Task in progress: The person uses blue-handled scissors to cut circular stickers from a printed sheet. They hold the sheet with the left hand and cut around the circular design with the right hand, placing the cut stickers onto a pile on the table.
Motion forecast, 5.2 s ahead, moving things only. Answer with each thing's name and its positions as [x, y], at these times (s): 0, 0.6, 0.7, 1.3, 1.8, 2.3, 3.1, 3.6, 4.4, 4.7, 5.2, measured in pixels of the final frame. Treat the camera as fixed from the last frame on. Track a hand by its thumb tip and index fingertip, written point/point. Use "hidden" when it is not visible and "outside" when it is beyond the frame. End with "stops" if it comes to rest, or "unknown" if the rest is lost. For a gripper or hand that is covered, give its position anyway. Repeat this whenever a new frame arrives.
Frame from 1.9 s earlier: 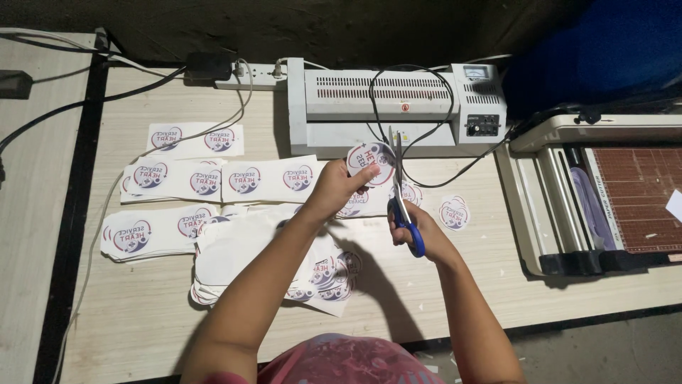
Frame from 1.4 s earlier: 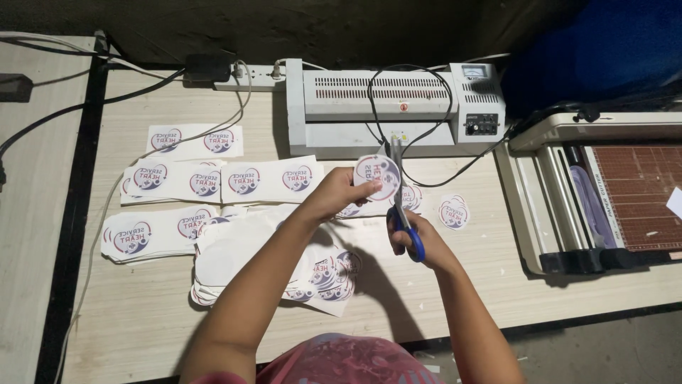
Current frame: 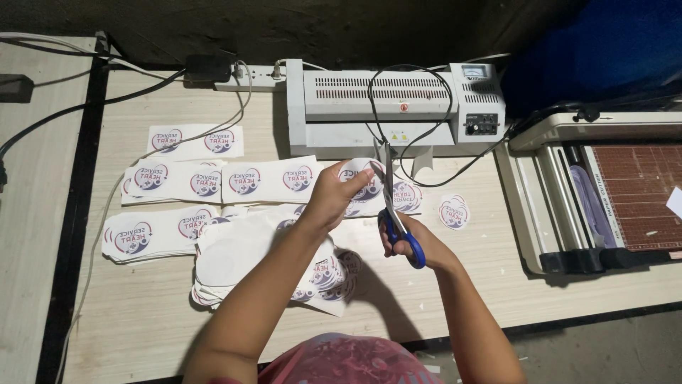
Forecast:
blue-handled scissors: [392, 211] [392, 210] [392, 209] [400, 210] [401, 210] [404, 192] [473, 212] [455, 206] [399, 193] [407, 194] [441, 187]
round printed sticker: [360, 179] [359, 179] [360, 180] [359, 183] [358, 184] [369, 190] [459, 219] [457, 217] stops
printed two-logo sticker strip: [378, 203] [378, 203] [378, 203] [378, 203] [378, 203] [378, 203] [378, 203] [382, 203] [376, 206] [376, 203] [381, 186]
left hand: [370, 172]/[375, 167] [370, 173]/[374, 164] [369, 173]/[374, 164] [369, 181]/[374, 172] [368, 183]/[371, 181] [371, 184]/[373, 183] [385, 218]/[383, 217] [359, 212]/[352, 194] [351, 211]/[342, 188] [350, 209]/[344, 195] [344, 186]/[342, 183]
right hand: [403, 250]/[380, 230] [393, 246]/[386, 230] [390, 246]/[387, 229] [398, 248]/[399, 230] [397, 247]/[404, 233] [393, 219]/[393, 210] [469, 222]/[476, 214] [448, 218]/[458, 209] [393, 206]/[403, 198] [394, 206]/[402, 198] [419, 187]/[426, 181]

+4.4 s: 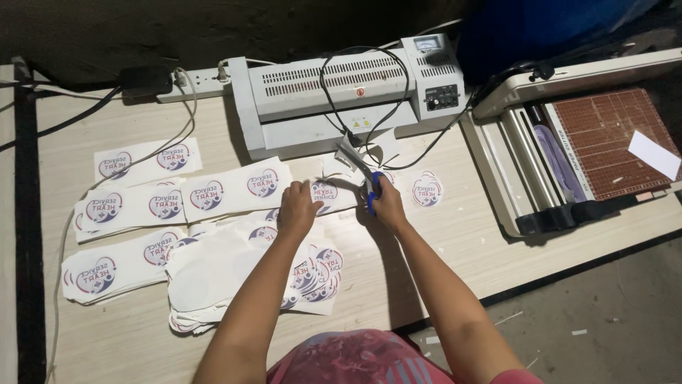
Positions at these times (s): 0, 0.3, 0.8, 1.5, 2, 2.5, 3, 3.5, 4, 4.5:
blue-handled scissors: [367, 177] [375, 176] [407, 164] [432, 153] [341, 226] [341, 216] [345, 209] [347, 206] [352, 205] [354, 205]
printed two-logo sticker strip: [346, 193] [346, 190] [348, 173] [342, 148] [346, 138] [345, 134] [350, 133] [351, 138] [361, 145] [366, 152]
left hand: [321, 204]/[308, 182] [319, 202]/[311, 189] [309, 180]/[306, 177] [305, 169]/[304, 168] [300, 165]/[303, 165] [304, 164]/[306, 163] [305, 162]/[309, 157] [306, 157]/[310, 153] [319, 161]/[321, 156] [321, 162]/[322, 156]
right hand: [363, 192]/[372, 181] [364, 191]/[370, 181] [385, 168]/[391, 161] [406, 162]/[417, 154] [342, 265]/[321, 230] [342, 253]/[325, 230] [336, 245]/[333, 227] [334, 242]/[339, 227] [346, 241]/[340, 223] [346, 240]/[344, 222]

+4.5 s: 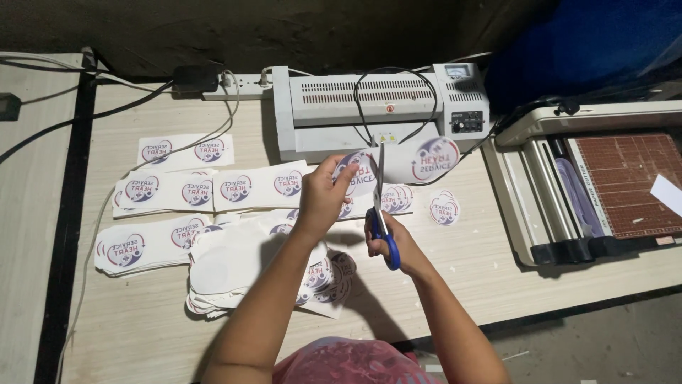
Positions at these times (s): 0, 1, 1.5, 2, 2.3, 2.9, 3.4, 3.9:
blue-handled scissors: [379, 212] [385, 209] [392, 209] [399, 208] [400, 209] [396, 204] stops
left hand: [356, 167]/[357, 162] [357, 165]/[360, 161] [360, 170]/[363, 167] [362, 173]/[364, 175] [364, 181]/[368, 181] [351, 177]/[359, 178] [355, 179]/[362, 183] [355, 180]/[361, 184]
right hand: [369, 243]/[367, 228] [378, 240]/[379, 227] [387, 244]/[387, 227] [395, 244]/[399, 227] [402, 250]/[396, 228] [390, 236]/[394, 223] [391, 242]/[389, 224] [385, 239]/[390, 225]

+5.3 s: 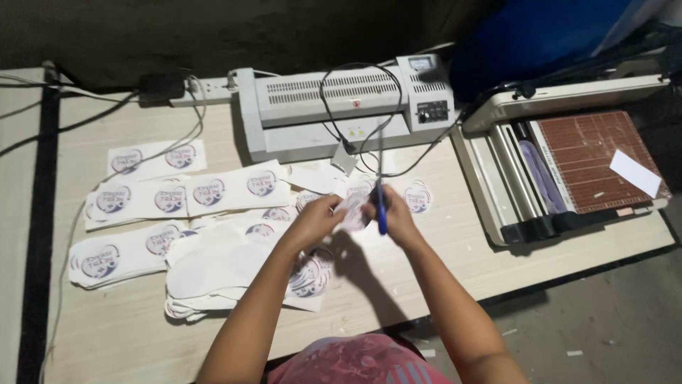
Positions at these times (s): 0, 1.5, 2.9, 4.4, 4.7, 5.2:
blue-handled scissors: [380, 190] [349, 183] [329, 191] [379, 165] [385, 161] [416, 137]
round printed sticker: [353, 211] [410, 188] stops
printed two-logo sticker strip: [336, 198] [346, 193] [319, 199] [337, 189] [336, 180] [339, 149]
left hand: [346, 213]/[344, 210] [328, 205]/[326, 199] [306, 208]/[307, 205] [303, 190]/[304, 186] [298, 185]/[297, 181] [308, 164]/[306, 166]
right hand: [361, 208]/[369, 199] [350, 191]/[353, 184] [340, 206]/[340, 194] [366, 175]/[372, 165] [369, 172]/[374, 165] [394, 152]/[400, 145]

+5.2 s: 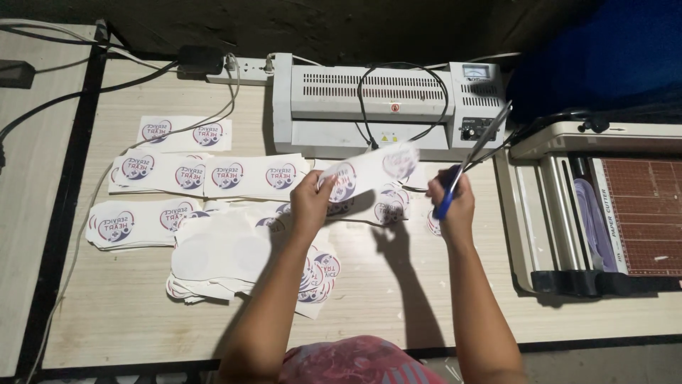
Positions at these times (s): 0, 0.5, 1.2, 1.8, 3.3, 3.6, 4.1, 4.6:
blue-handled scissors: [460, 171] [375, 221] [369, 215] [372, 213] [389, 212] [391, 212] [394, 202] [390, 204]
printed two-logo sticker strip: [369, 172] [380, 143] [382, 139] [381, 142] [392, 174] [393, 182] [401, 174] [401, 174]
left hand: [334, 177]/[333, 178] [340, 170]/[342, 165] [342, 172]/[343, 166] [340, 171]/[340, 161] [347, 177]/[352, 178] [346, 177]/[353, 178] [349, 178]/[354, 178] [357, 177]/[361, 184]
right hand: [431, 182]/[440, 174] [375, 254]/[356, 227] [366, 247]/[353, 229] [357, 239]/[361, 232] [381, 250]/[384, 231] [382, 247]/[387, 230] [383, 233]/[386, 224] [382, 238]/[382, 223]

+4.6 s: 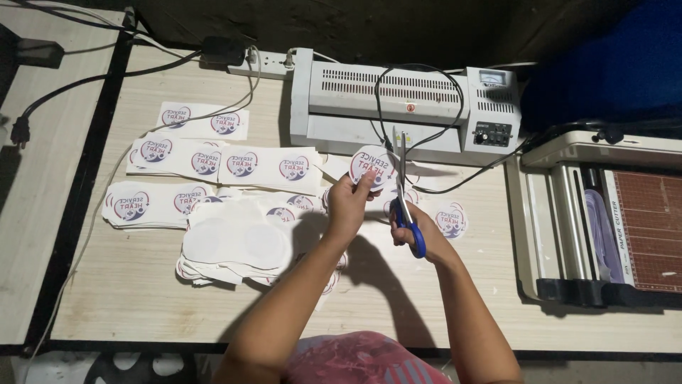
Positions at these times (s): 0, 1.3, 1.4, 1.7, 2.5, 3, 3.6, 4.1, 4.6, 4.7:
round printed sticker: [372, 167] [364, 161] [365, 162] [367, 175] [367, 173] [365, 174] [364, 175] [365, 178] stops
left hand: [372, 173]/[375, 180] [355, 164]/[356, 174] [353, 163]/[356, 172] [357, 166]/[355, 178] [361, 165]/[360, 170] [359, 163]/[359, 166] [357, 162]/[357, 165] [362, 166]/[361, 167] stops

